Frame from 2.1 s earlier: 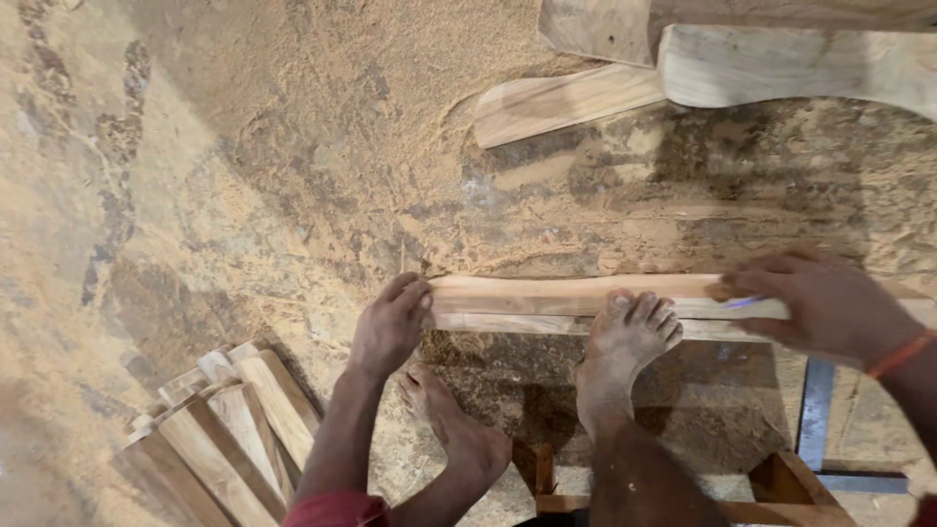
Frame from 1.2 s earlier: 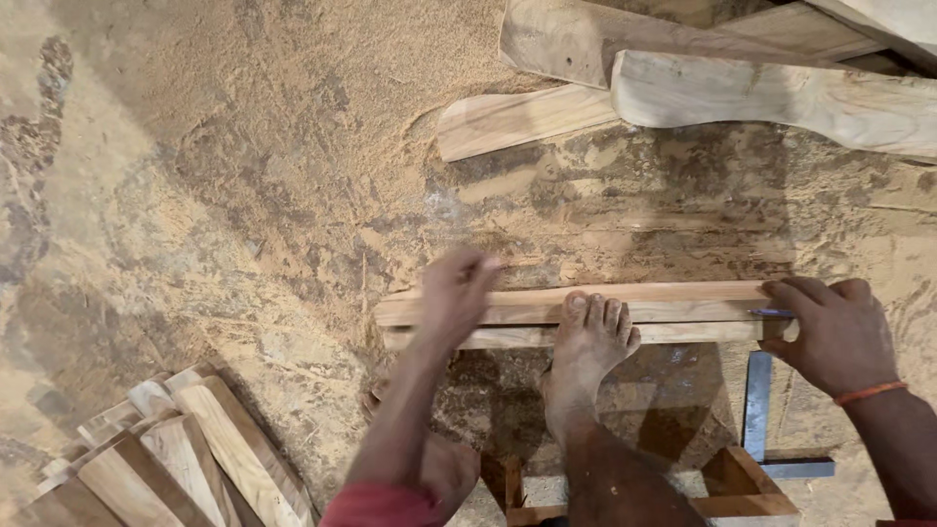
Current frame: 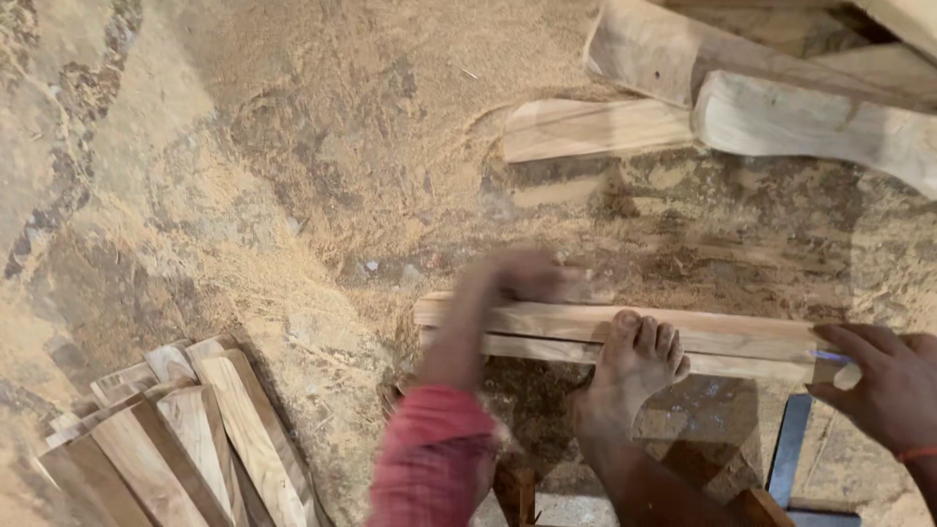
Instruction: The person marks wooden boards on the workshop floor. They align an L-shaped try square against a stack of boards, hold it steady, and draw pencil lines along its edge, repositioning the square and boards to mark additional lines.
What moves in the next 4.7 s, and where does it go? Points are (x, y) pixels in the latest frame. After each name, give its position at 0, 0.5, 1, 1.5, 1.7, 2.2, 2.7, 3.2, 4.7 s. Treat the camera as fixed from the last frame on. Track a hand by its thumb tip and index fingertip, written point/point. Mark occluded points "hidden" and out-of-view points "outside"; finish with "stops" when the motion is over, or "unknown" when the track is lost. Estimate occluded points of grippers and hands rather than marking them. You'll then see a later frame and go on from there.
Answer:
blue pen: (832, 356) (820, 360) (826, 359) (820, 350) (815, 349) (822, 358) (857, 325) (885, 216) (764, 317)
shaped reddish wooden board: (612, 325) (607, 327) (627, 326) (633, 326) (640, 324) (635, 331) (630, 343) (636, 349) (636, 349)
shaped whitish wooden board: (857, 132) (857, 132) (857, 132) (857, 132) (857, 132) (857, 132) (857, 132) outside (625, 325)
left hand: (562, 277)/(563, 288) (585, 231)/(586, 244) (303, 228)/(294, 230) (425, 286)/(448, 288) (431, 290)/(441, 290) (427, 306)/(432, 312) (418, 311)/(419, 316) (451, 299)/(428, 283) (463, 345)/(444, 294)
right hand: (812, 387)/(820, 330) (809, 394)/(815, 340) (621, 323)/(640, 317) (648, 315)/(649, 322) (651, 319)/(660, 324) (638, 326)/(641, 332) (820, 349)/(846, 287) (854, 240)/(896, 195) (755, 312)/(766, 299)

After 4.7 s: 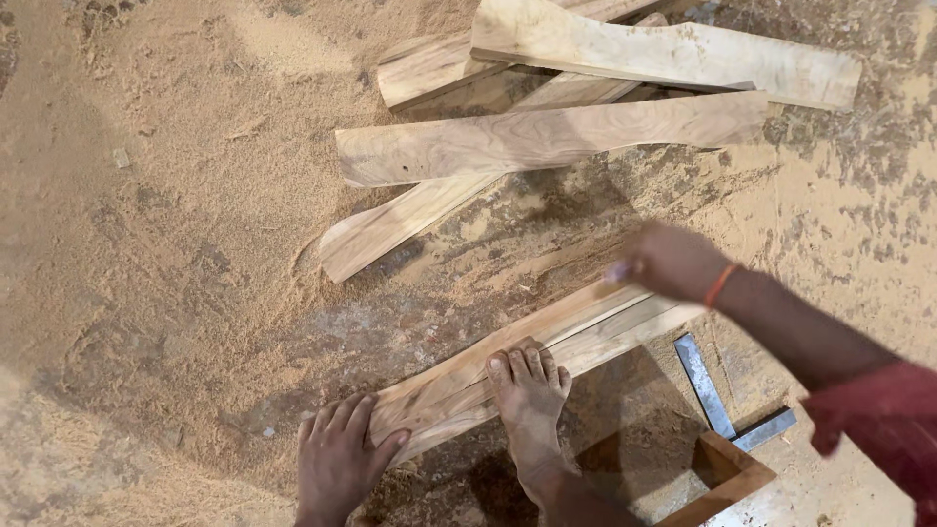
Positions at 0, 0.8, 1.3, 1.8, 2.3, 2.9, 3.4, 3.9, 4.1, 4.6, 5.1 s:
blue pen: (619, 272) (616, 193) (545, 246) hidden hidden (643, 212) (652, 254) (635, 262) (641, 264) (667, 132) (631, 133)
shaped brown wooden board: (553, 136) (530, 203) (443, 285) (617, 163) (600, 226) (511, 300) (511, 317) (502, 322) (507, 321) (509, 308) (509, 308)
shaped wooden board with grey-streaked edge: (468, 183) (468, 183) (468, 183) (468, 183) (468, 183) (468, 183) (468, 183) (468, 183) (487, 151) (474, 181) (484, 216)
left hand: (402, 431)/(366, 394) (392, 390)/(358, 356) (262, 373)/(269, 305) (581, 410)/(512, 305) (436, 390)/(404, 362) (381, 406)/(358, 370) (374, 396)/(354, 379) (391, 282)/(331, 230) (371, 241)/(342, 209) (340, 304)/(344, 302) (312, 299)/(325, 299)
right hand: (609, 273)/(615, 257) (603, 252)/(597, 206) (557, 305)/(535, 251) (648, 216)/(595, 100) (636, 222)/(622, 231) (640, 234)/(629, 203) (643, 269)/(635, 247) (624, 273)/(620, 254) (631, 275)/(627, 255) (627, 162)/(649, 90) (613, 154)/(625, 143)

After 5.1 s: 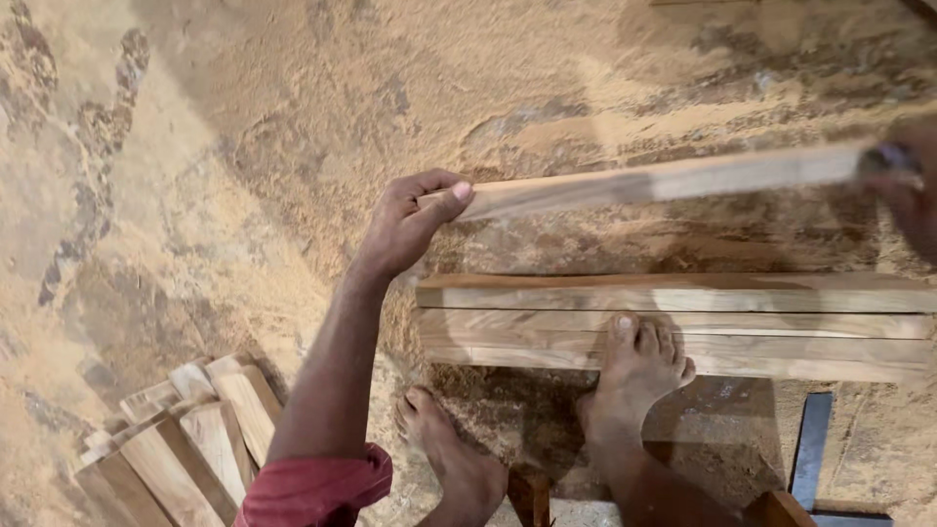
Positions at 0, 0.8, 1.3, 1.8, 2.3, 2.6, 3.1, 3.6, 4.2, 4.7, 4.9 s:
blue pen: (893, 158) (804, 255) (830, 239) (859, 223) outside outside (933, 196) (819, 266) outside outside outside
shaped wooden board with grey-streaked edge: (659, 181) (620, 257) (627, 266) (714, 217) (848, 116) (870, 117) (819, 188) (650, 271) (640, 284) (641, 279) (650, 277)
shaped cream wooden board: outside outside outside outside outside outside outside outside outside outside (905, 102)
left hand: (469, 193)/(472, 198) (436, 258)/(443, 251) (398, 272)/(437, 246) (301, 309)/(351, 231) (284, 259)/(308, 185) (309, 256)/(338, 186) (348, 229)/(389, 153) (435, 271)/(443, 219) (503, 307)/(486, 266) (503, 305)/(481, 262) (524, 298)/(486, 226)
right hand: (850, 174)/(874, 168) (780, 263)/(780, 233) (776, 276)/(772, 243) (815, 246)/(817, 203) (898, 196)/(895, 144) (916, 202)/(916, 142) (892, 232)/(893, 184) (801, 283)/(793, 246) outside (935, 132)/outside (912, 173)/outside

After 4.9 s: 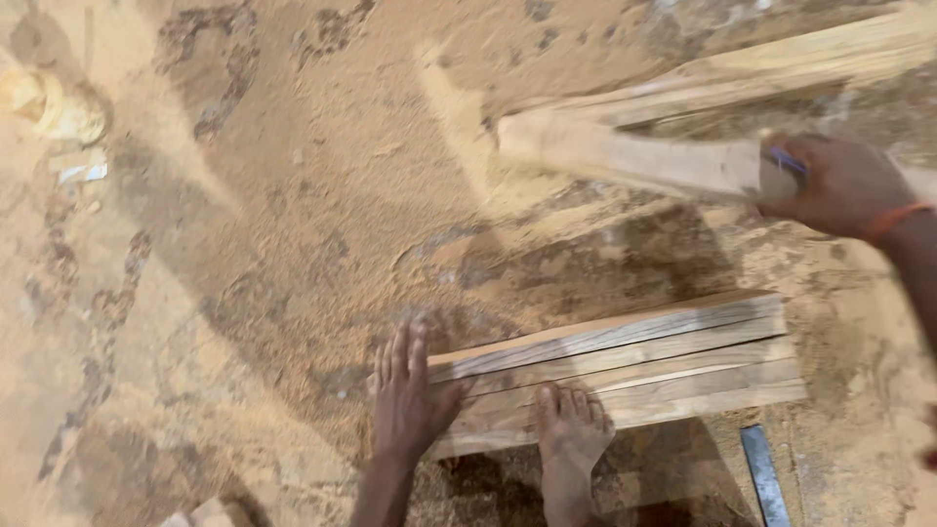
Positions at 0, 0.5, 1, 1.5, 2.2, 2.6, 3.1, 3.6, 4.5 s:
blue pen: (788, 162) (601, 276) (622, 163) (617, 208) (609, 282) (612, 285) (625, 271) (619, 265) (638, 241)
shaped cream wooden board: (717, 168) (578, 305) (563, 326) (558, 323) (548, 301) stops
shaped yellowish wooden board: (717, 85) (717, 85) (717, 85) (713, 83) (652, 282) (601, 283) (563, 291) (586, 256) (530, 255)
left hand: (472, 378)/(427, 321) (434, 367)/(423, 337) (401, 364)/(388, 349) (410, 374)/(365, 344) (451, 307)/(450, 287) (413, 324)/(401, 296) (373, 340)/(378, 318) (310, 359)/(338, 303) (319, 336)/(355, 267)
right hand: (750, 215)/(768, 154) (595, 300)/(598, 287) (613, 190)/(618, 160) (611, 123)/(613, 94) (619, 312)/(600, 269) (609, 297)/(604, 266) (615, 292)/(619, 270) (611, 309)/(614, 234) (627, 274)/(629, 211)

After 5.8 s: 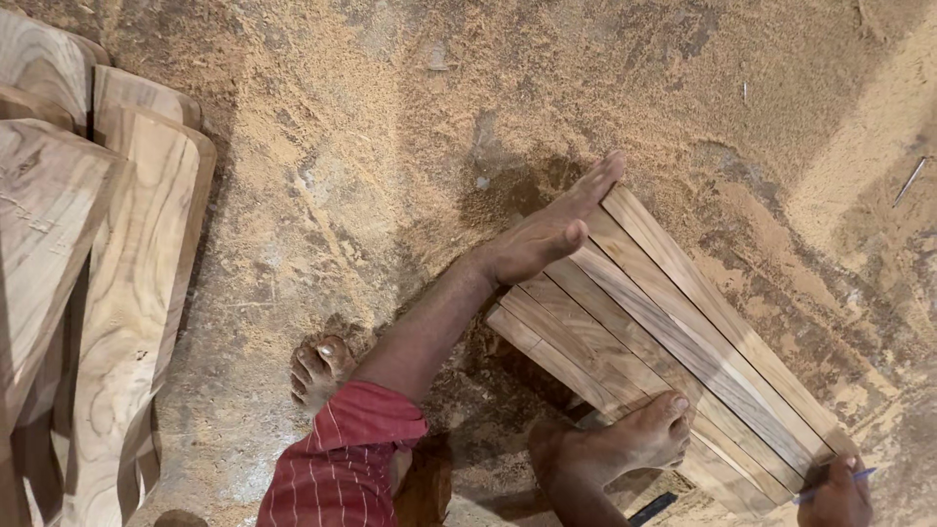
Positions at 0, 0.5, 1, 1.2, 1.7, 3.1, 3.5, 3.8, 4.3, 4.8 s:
blue pen: (842, 483) (832, 486) (830, 483) (827, 484) (826, 468) (740, 498) hidden hidden hidden (839, 505)
metal try square: (653, 508) (653, 508) (653, 508) (653, 508) (653, 508) (653, 508) outside outside outside outside
shaped yellowish wooden board: (726, 322) (719, 326) (717, 328) (712, 330) (688, 332) (747, 409) (762, 406) stops
left hand: (574, 234)/(614, 166) (573, 242)/(613, 168) (588, 253)/(606, 166) (587, 248)/(605, 170) (587, 239)/(586, 182) (504, 389)/(592, 267) (491, 379)/(577, 256) (491, 378)/(570, 253) (530, 364)/(593, 258) (580, 345)/(604, 236)
right hand: (844, 444)/(845, 433) (843, 449)/(841, 439) (838, 445)/(826, 459) (836, 446)/(825, 460) (814, 451)/(832, 445) (730, 484)/(729, 480) outside outside outside (822, 487)/(805, 484)

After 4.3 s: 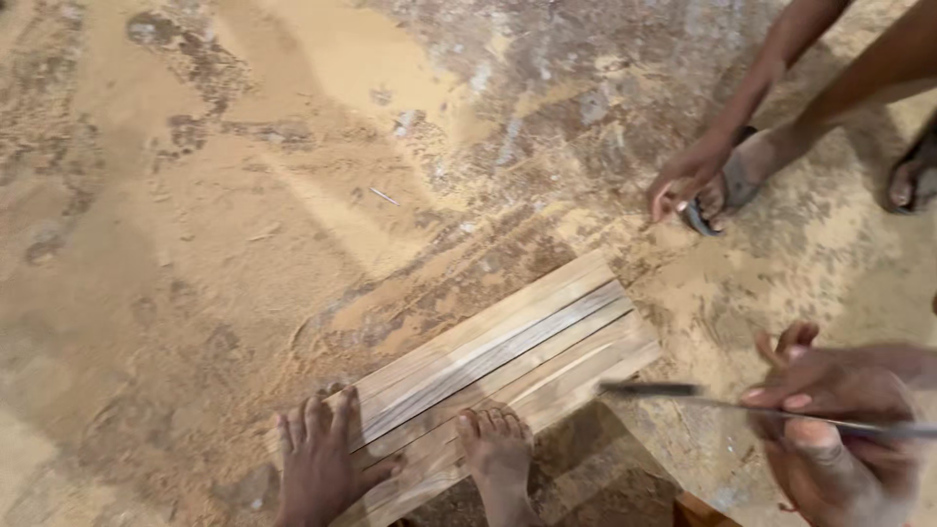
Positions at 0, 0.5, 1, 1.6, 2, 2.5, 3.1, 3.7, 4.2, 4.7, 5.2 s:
blue pen: hidden (494, 321) (384, 368) (346, 427) (373, 349) (382, 309) (374, 312) (381, 306) (377, 301) (384, 292) (378, 299)
metal try square: (761, 410) (433, 377) (353, 396) (372, 487) (295, 485) (254, 475) (240, 478) (231, 488) (202, 519) outside (219, 526)
shaped yellowish wooden board: (449, 332) (449, 332) (449, 332) (449, 332) (439, 310) (412, 297) (404, 297) (411, 291) (405, 283) (413, 275) (407, 280)
left hand: (403, 469)/(347, 386) (396, 425)/(342, 368) (287, 505)/(370, 486) outside outside (305, 525)/(311, 514) (320, 499)/(325, 495) (323, 495)/(336, 489) (314, 500)/(328, 494) (314, 515)/(326, 506) (330, 520)/(341, 509)
right hand: (781, 428)/(774, 408) (475, 331)/(473, 340) (368, 338)/(375, 361) (327, 452)/(325, 445) (373, 371)/(357, 335) (385, 343)/(374, 309) (378, 345)/(361, 305) (392, 348)/(369, 300) (398, 344)/(363, 299) (405, 338)/(377, 290) (398, 342)/(365, 297)

